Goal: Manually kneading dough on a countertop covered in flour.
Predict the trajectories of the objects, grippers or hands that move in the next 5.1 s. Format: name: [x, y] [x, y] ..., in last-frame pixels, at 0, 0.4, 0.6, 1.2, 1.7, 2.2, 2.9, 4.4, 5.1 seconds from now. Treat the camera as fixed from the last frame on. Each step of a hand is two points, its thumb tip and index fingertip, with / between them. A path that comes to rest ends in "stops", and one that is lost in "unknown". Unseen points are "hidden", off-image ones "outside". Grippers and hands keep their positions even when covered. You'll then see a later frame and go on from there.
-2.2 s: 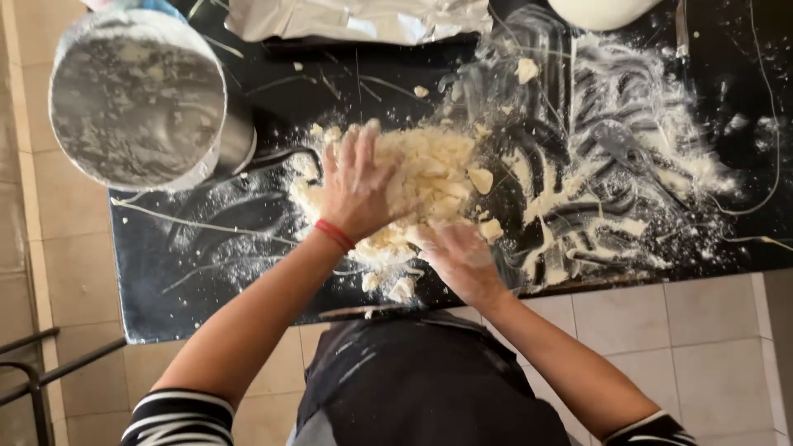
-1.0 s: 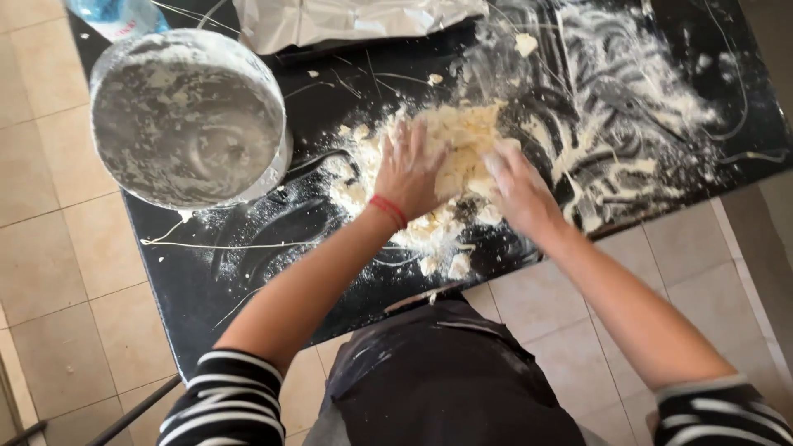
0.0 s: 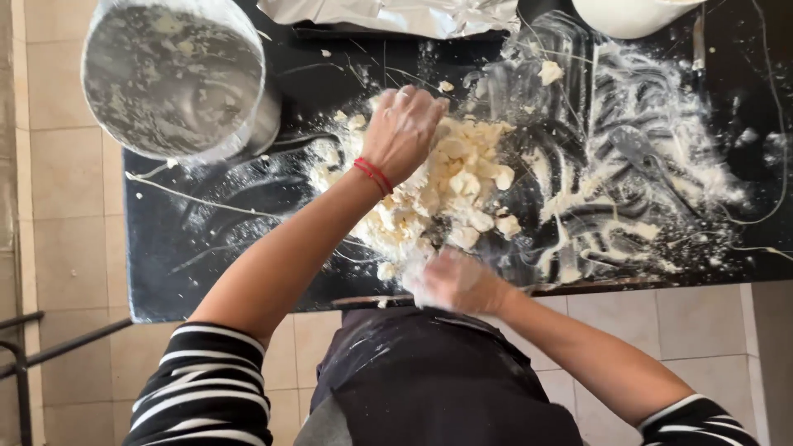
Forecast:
crumbly pale yellow dough: [421, 186] [417, 173] [407, 166] [391, 161] [397, 149] [408, 159] [415, 179] [388, 144] [398, 141]
left hand: [440, 130]/[438, 108] [445, 132]/[445, 121] [399, 175]/[402, 162] [359, 248]/[368, 240] [380, 283]/[371, 266] [400, 203]/[399, 207] [436, 184]/[435, 162] [398, 168]/[368, 137] [389, 165]/[350, 137]
right hand: [422, 283]/[426, 273] [420, 251]/[400, 232] [417, 241]/[414, 226] [420, 217]/[425, 211] [491, 132]/[470, 134] [486, 106]/[467, 124] [492, 160]/[490, 144] [369, 131]/[370, 125] [373, 94]/[370, 81]

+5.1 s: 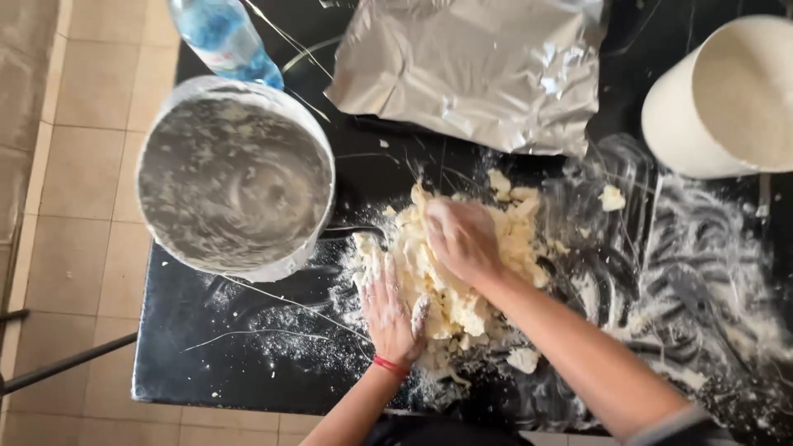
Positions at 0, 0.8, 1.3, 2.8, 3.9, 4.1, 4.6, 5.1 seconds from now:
left hand: [432, 293]/[394, 255] [434, 269]/[428, 253] [429, 257]/[427, 237] [437, 278]/[429, 254] [423, 259]/[410, 252] [418, 230]/[403, 235] [430, 340]/[421, 315] [423, 328]/[398, 264]
right hand: [428, 220]/[427, 204] [435, 251]/[439, 251] [433, 265]/[434, 252] [444, 278]/[441, 276] [426, 258]/[431, 271] [433, 240]/[436, 256] [441, 325]/[442, 314] [529, 218]/[505, 206]

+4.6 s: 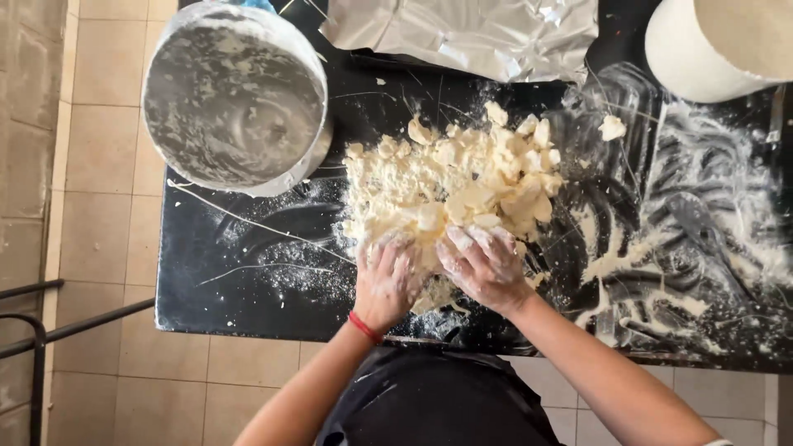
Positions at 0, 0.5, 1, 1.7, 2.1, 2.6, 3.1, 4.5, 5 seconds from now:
crumbly pale yellow dough: [442, 204] [448, 206] [452, 193] [445, 217] [440, 217] [430, 212] [428, 199] [429, 195] [449, 231]
left hand: [431, 268]/[421, 244] [421, 248]/[397, 193] [471, 210]/[439, 180] [447, 179]/[425, 173] [449, 165]/[466, 166] [455, 186]/[477, 198] [470, 215]/[475, 201] [434, 173]/[435, 138] [461, 194]/[451, 151]
right hand: [442, 255]/[442, 243] [528, 138]/[504, 132] [468, 204]/[468, 186] [472, 178]/[489, 172] [473, 178]/[467, 175] [462, 184]/[476, 188] [470, 155]/[468, 172] [468, 166]/[497, 171] [484, 180]/[486, 155]

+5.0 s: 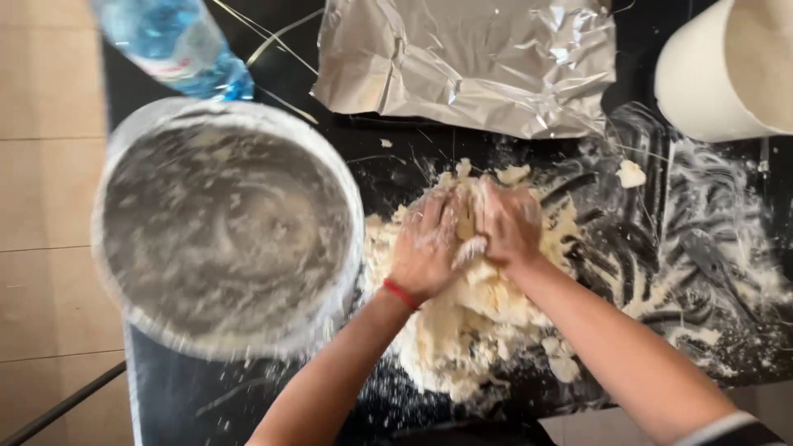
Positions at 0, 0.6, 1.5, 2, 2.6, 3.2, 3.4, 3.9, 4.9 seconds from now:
crumbly pale yellow dough: [465, 282] [467, 270] [459, 251] [504, 274] [461, 258] [465, 259] [478, 255] [481, 280] [422, 282]
left hand: [481, 248]/[461, 198] [458, 218]/[428, 207] [442, 206]/[431, 207] [529, 304]/[474, 236] [449, 264]/[420, 231] [438, 258]/[414, 221] [428, 245]/[411, 208] [481, 234]/[480, 211] [488, 234]/[466, 230]
right hand: [488, 214]/[487, 186] [490, 267]/[492, 260] [455, 278]/[458, 240] [518, 170]/[485, 174] [434, 238]/[426, 216] [420, 193]/[430, 180] [428, 193]/[435, 174] [485, 300]/[474, 276] [501, 326]/[519, 319]

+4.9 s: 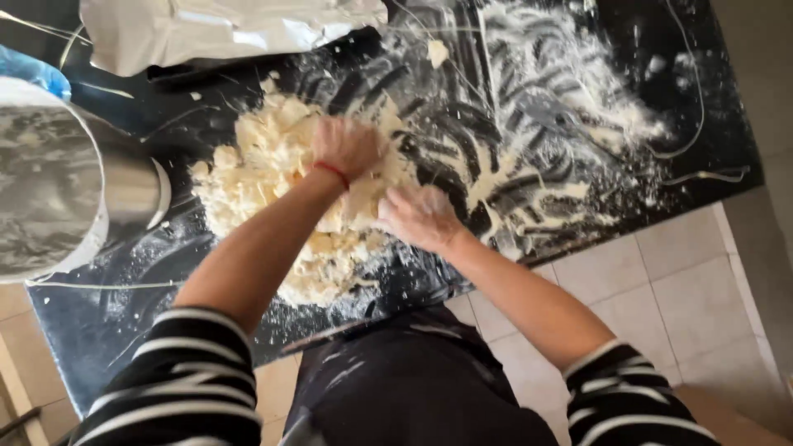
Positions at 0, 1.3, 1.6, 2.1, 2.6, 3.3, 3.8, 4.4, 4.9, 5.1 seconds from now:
crumbly pale yellow dough: [304, 192] [314, 168] [319, 181] [330, 179] [315, 174] [325, 160] [323, 173] [327, 168] [329, 179] [324, 180]
left hand: [373, 140]/[355, 143] [309, 104]/[274, 91] [311, 106]/[299, 109] [310, 97]/[302, 106] [275, 192]/[293, 190] [319, 151]/[318, 151] [323, 111]/[313, 133] [363, 217]/[352, 185] [249, 137]/[229, 92] [262, 173]/[266, 130]
right hand: [372, 209]/[385, 198] [316, 138]/[324, 87] [317, 143]/[332, 100] [326, 99]/[335, 92] [326, 205]/[335, 200] [343, 152]/[347, 132] [328, 130]/[351, 135] [377, 195]/[374, 185] [322, 68]/[311, 59] [286, 77]/[283, 90]

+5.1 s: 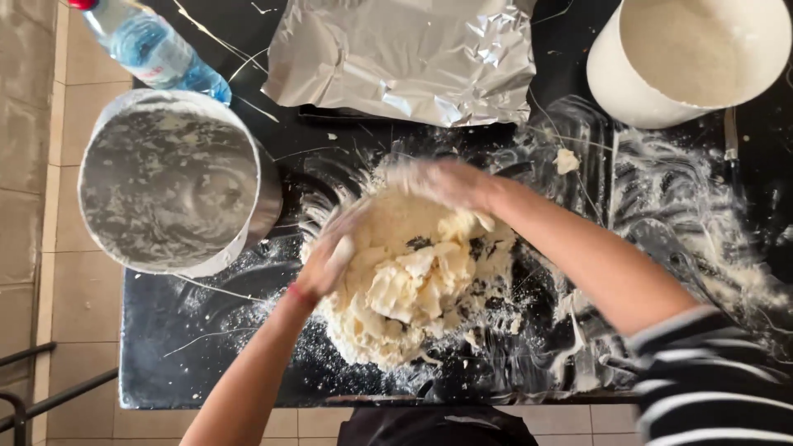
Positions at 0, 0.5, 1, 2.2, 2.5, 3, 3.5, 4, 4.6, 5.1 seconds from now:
crumbly pale yellow dough: [403, 270] [437, 260] [422, 247] [418, 272] [411, 254] [428, 262] [428, 251] [419, 242] [412, 255] [409, 248]
left hand: [354, 250]/[368, 209] [384, 281]/[389, 233] [464, 269]/[463, 237] [449, 265]/[434, 248] [460, 271]/[443, 247] [461, 228]/[454, 217] [422, 317]/[430, 303] [396, 317]/[351, 288] [417, 292]/[402, 259] [395, 208]/[396, 182]
right hand: [405, 175]/[393, 179] [522, 211]/[509, 193] [468, 227]/[460, 210] [470, 269]/[470, 265] [453, 256]/[454, 236] [467, 233]/[469, 220] [445, 293]/[447, 289] [484, 170]/[468, 155] [418, 248]/[420, 215] [409, 235]/[427, 215]

